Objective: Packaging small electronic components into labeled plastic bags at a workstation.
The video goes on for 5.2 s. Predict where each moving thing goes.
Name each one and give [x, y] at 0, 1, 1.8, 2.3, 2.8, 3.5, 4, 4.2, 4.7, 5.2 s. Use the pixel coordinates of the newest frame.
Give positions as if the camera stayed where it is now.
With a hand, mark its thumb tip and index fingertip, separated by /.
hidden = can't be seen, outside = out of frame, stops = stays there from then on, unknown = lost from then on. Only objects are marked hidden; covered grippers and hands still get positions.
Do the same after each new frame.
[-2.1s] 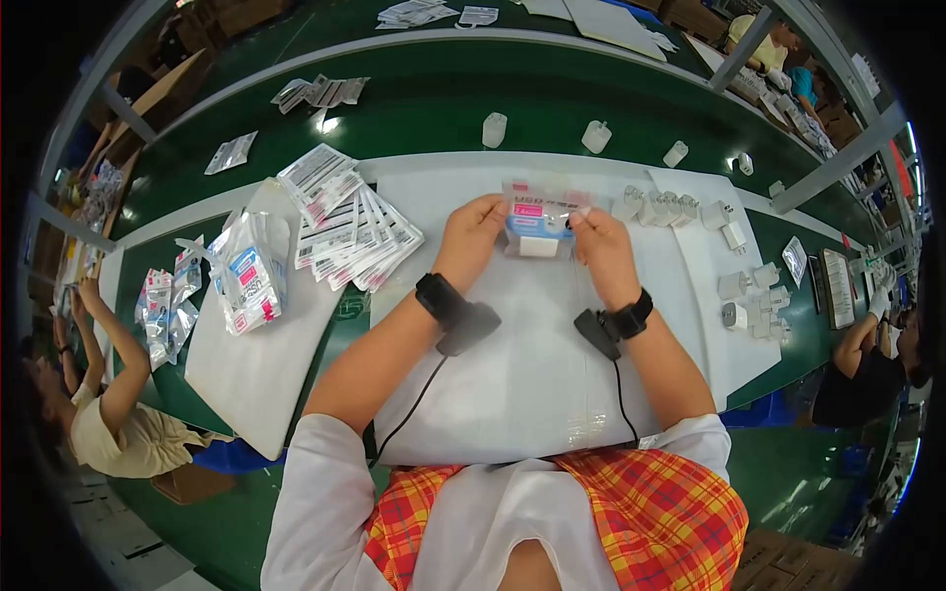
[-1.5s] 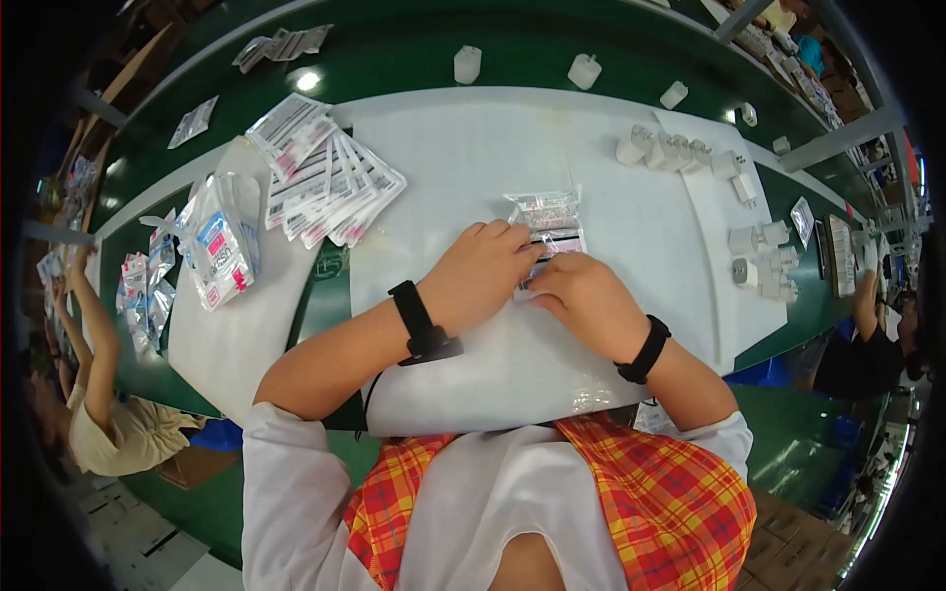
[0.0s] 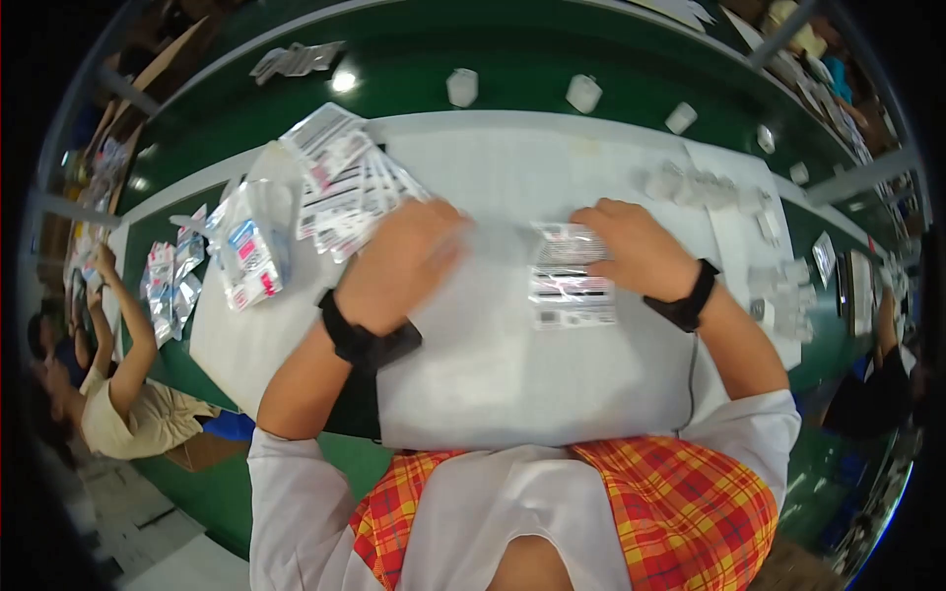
printed plastic charger bag: [572, 275] [526, 37] stops
printed plastic charger bag: hidden [518, 232] [553, 233] [545, 226] [515, 218] [503, 204] [540, 208] [560, 198] [590, 188] [576, 240]
white USB charger: [463, 87] [463, 87] [417, 86] [511, 163] [545, 261] hidden hidden hidden hidden hidden
left hand: [452, 251]/[464, 224] [496, 201]/[500, 183] [535, 246]/[541, 219] [529, 240]/[534, 215] [539, 253]/[543, 211] [507, 254]/[517, 205] [505, 214]/[527, 174] [537, 222]/[538, 202] [554, 190]/[563, 187] [538, 280]/[562, 260]
right hand: [597, 252]/[577, 210] [535, 251]/[513, 226] [416, 89]/[413, 49] [540, 191]/[535, 134] [542, 277]/[550, 224] [558, 243]/[551, 211] [590, 226]/[577, 183] [634, 221]/[614, 183] [619, 208]/[603, 203] [562, 296]/[555, 291]

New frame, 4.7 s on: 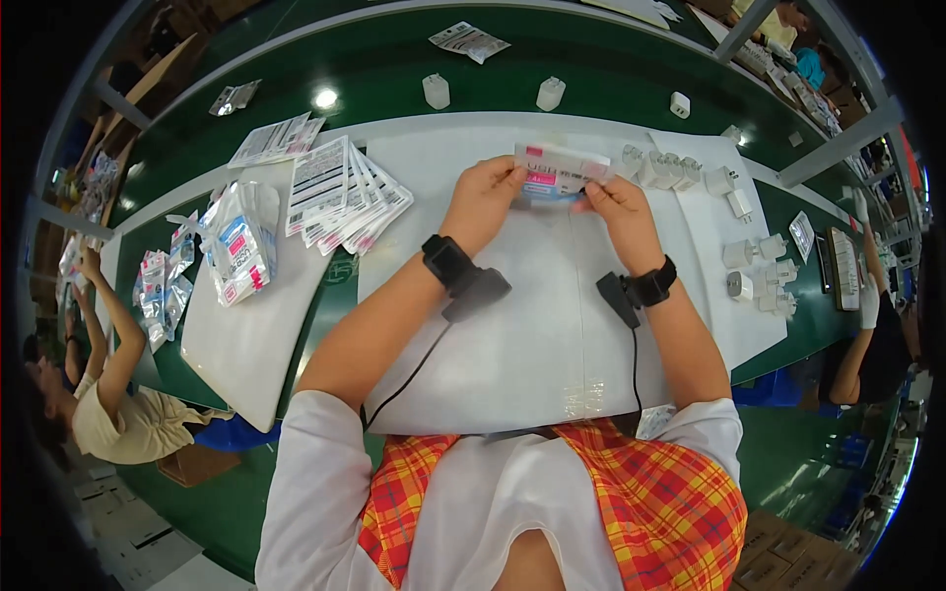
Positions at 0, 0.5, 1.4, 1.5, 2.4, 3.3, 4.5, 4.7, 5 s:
printed plastic charger bag: [559, 177] [548, 227] [553, 234] [556, 231] [591, 64] [545, 69] stops
printed plastic charger bag: hidden hidden hidden hidden [346, 181] [491, 213] [518, 225] [507, 220] [500, 209]
white USB charger: [436, 92] [436, 92] [436, 92] [436, 92] [436, 92] [436, 92] [392, 68] [516, 217] [517, 234]
left hand: [523, 180]/[532, 178] [514, 268]/[537, 248] [525, 268]/[534, 246] [528, 266]/[537, 245] [341, 192]/[340, 181] [472, 220]/[494, 198] [510, 247]/[522, 209] [508, 241]/[518, 205] [511, 238]/[516, 199]
right hand: [587, 194]/[572, 191] [537, 280]/[530, 276] [766, 427]/[783, 416] [769, 376]/[789, 356] [594, 75]/[595, 34] [503, 269]/[490, 248] [482, 99]/[472, 63] [554, 254]/[552, 200] [531, 265]/[533, 217]

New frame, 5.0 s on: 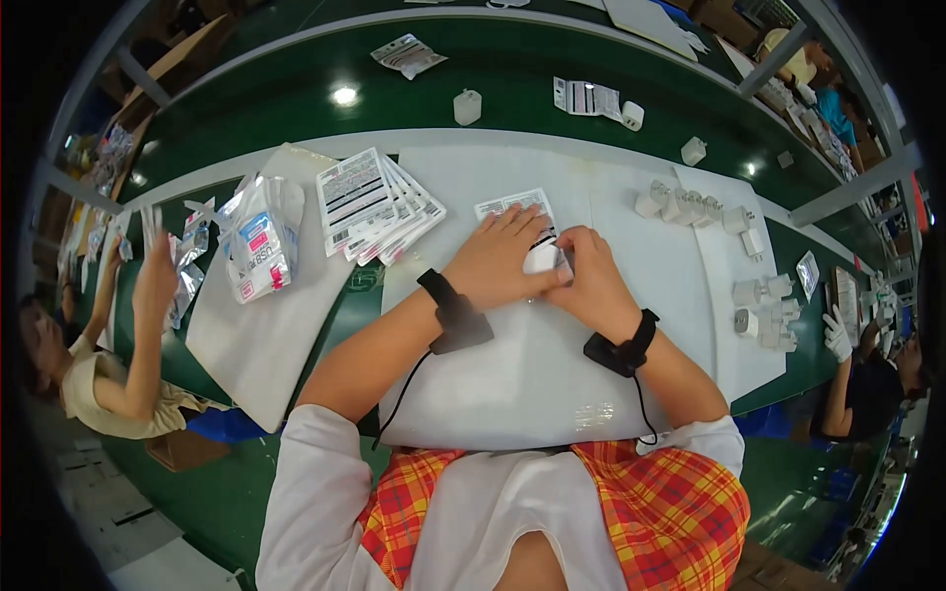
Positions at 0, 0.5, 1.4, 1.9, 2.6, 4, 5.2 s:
printed plastic charger bag: [525, 230] [533, 247] [592, 183] [562, 247] [573, 265] [560, 77] [481, 36]
printed plastic charger bag: hidden hidden hidden hidden hidden [359, 198] [518, 239]
left hand: [533, 260]/[541, 222] [522, 245]/[522, 189] [560, 187]/[565, 180] [539, 266]/[543, 267] [532, 295]/[544, 268] [356, 200]/[358, 187] [496, 268]/[504, 229]
right hand: [551, 288]/[557, 241] [554, 231]/[550, 222] [617, 190]/[600, 191] [566, 304]/[555, 292] [762, 370]/[764, 369] [582, 82]/[591, 64] [529, 226]/[500, 210]

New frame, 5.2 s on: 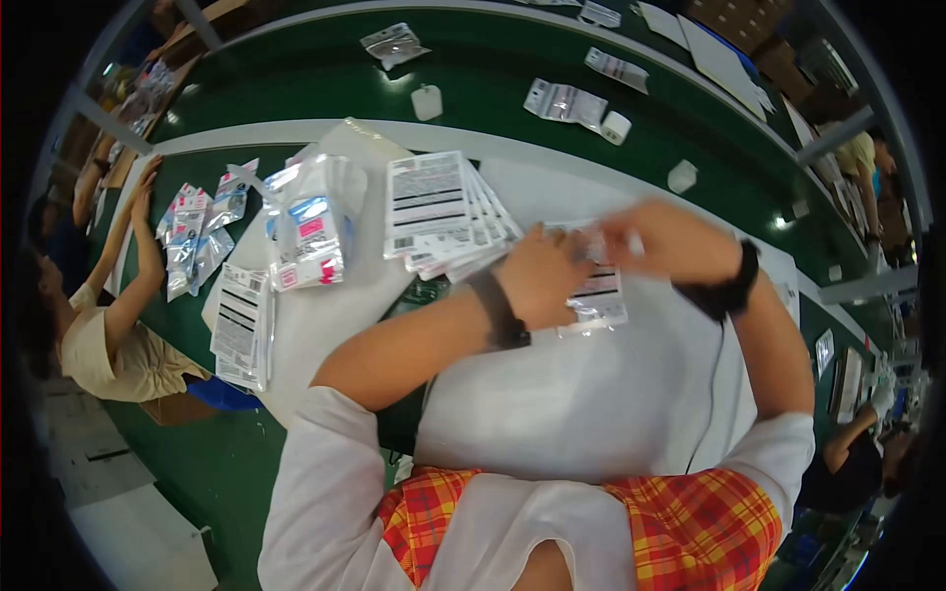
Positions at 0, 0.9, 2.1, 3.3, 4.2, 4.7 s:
printed plastic charger bag: [591, 278] [600, 271] [653, 287] [656, 300] [664, 308] [656, 261]
white USB charger: [427, 102] [629, 221] hidden hidden hidden hidden
left hand: [564, 302]/[580, 264] [600, 284]/[612, 251] [597, 269]/[611, 228] [590, 312]/[617, 298] [605, 315]/[620, 293] [451, 200]/[453, 168]
right hand: [617, 276]/[587, 250] [633, 236]/[642, 190] [649, 273]/[648, 276] [613, 331]/[605, 330] [747, 491]/[764, 485] [665, 252]/[657, 209]

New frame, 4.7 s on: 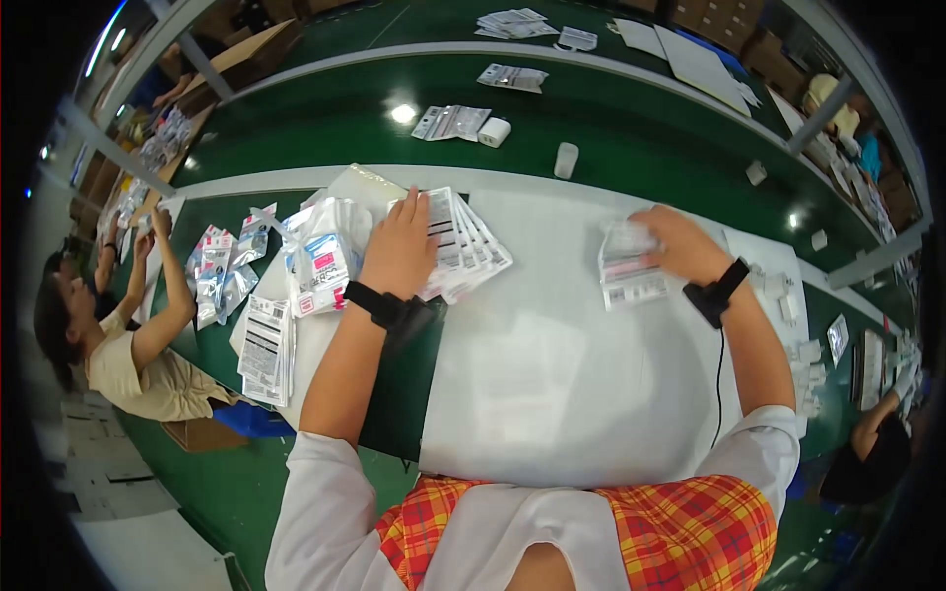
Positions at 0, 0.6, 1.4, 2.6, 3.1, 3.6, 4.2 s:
printed plastic charger bag: [631, 263] [616, 154] stops
printed plastic charger bag: [429, 226] [573, 281] [583, 287] [572, 260] [597, 260] [619, 262] [611, 284]
white USB charger: [494, 131] [494, 131] [494, 131] [596, 290] [600, 290] [604, 290] hidden
left hand: [442, 230]/[442, 201] [557, 277]/[563, 266] [562, 301]/[570, 268] [575, 290]/[589, 251] [577, 263]/[587, 233] [595, 245]/[603, 247] [578, 311]/[598, 304]
right hand: [648, 257]/[635, 217] [594, 295]/[584, 282] [533, 218]/[525, 194] [581, 316]/[602, 266] [625, 267]/[617, 263] [636, 272]/[625, 274] [597, 334]/[594, 330]

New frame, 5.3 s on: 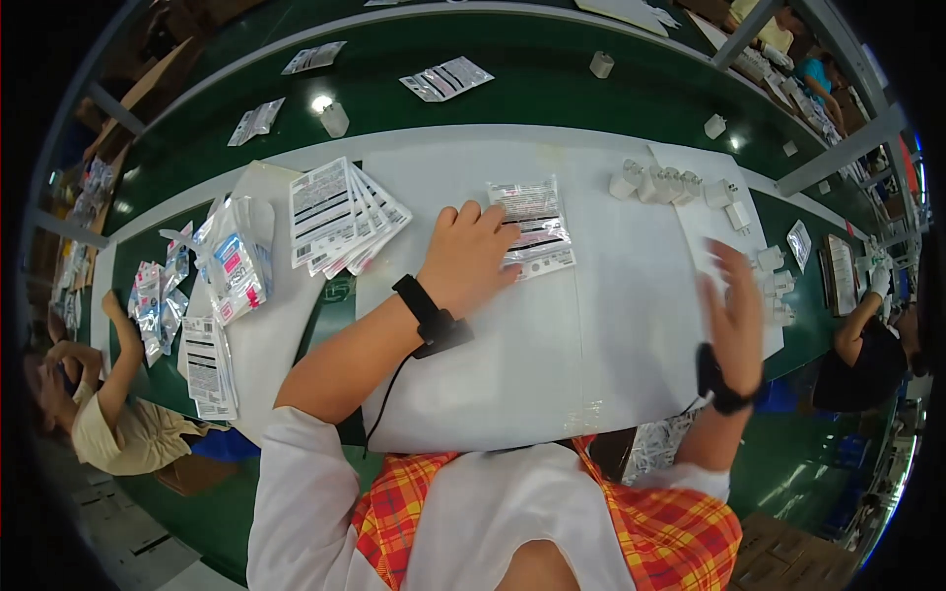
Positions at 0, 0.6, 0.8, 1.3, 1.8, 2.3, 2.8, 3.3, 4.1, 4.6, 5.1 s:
printed plastic charger bag: [531, 228] [527, 74] [458, 47] stops
printed plastic charger bag: hidden [342, 203] [434, 203] [482, 224] [497, 223] [500, 218] [485, 211] [475, 211] [529, 188] [527, 247] [530, 234]
white USB charger: [334, 120] [334, 120] [334, 120] [334, 120] [334, 120] [312, 65] [490, 249] [502, 241] [520, 227] hidden hidden
left hand: [505, 271]/[518, 241] [326, 208]/[330, 197] [408, 201]/[409, 197] [462, 237]/[466, 204] [491, 251]/[493, 218] [494, 236]/[502, 210] [491, 234]/[504, 195] [448, 210]/[470, 163] [507, 176]/[520, 194] [483, 262]/[505, 254] [493, 272]/[521, 250]
right hand: [708, 286]/[719, 253] [573, 100]/[564, 71] [524, 129]/[512, 103] [501, 276]/[473, 251] [387, 140]/[366, 125] [331, 73]/[341, 58] [516, 269]/[514, 218] [504, 219]/[495, 202] [553, 195]/[545, 212] [557, 274]/[545, 262] [523, 292]/[520, 289]

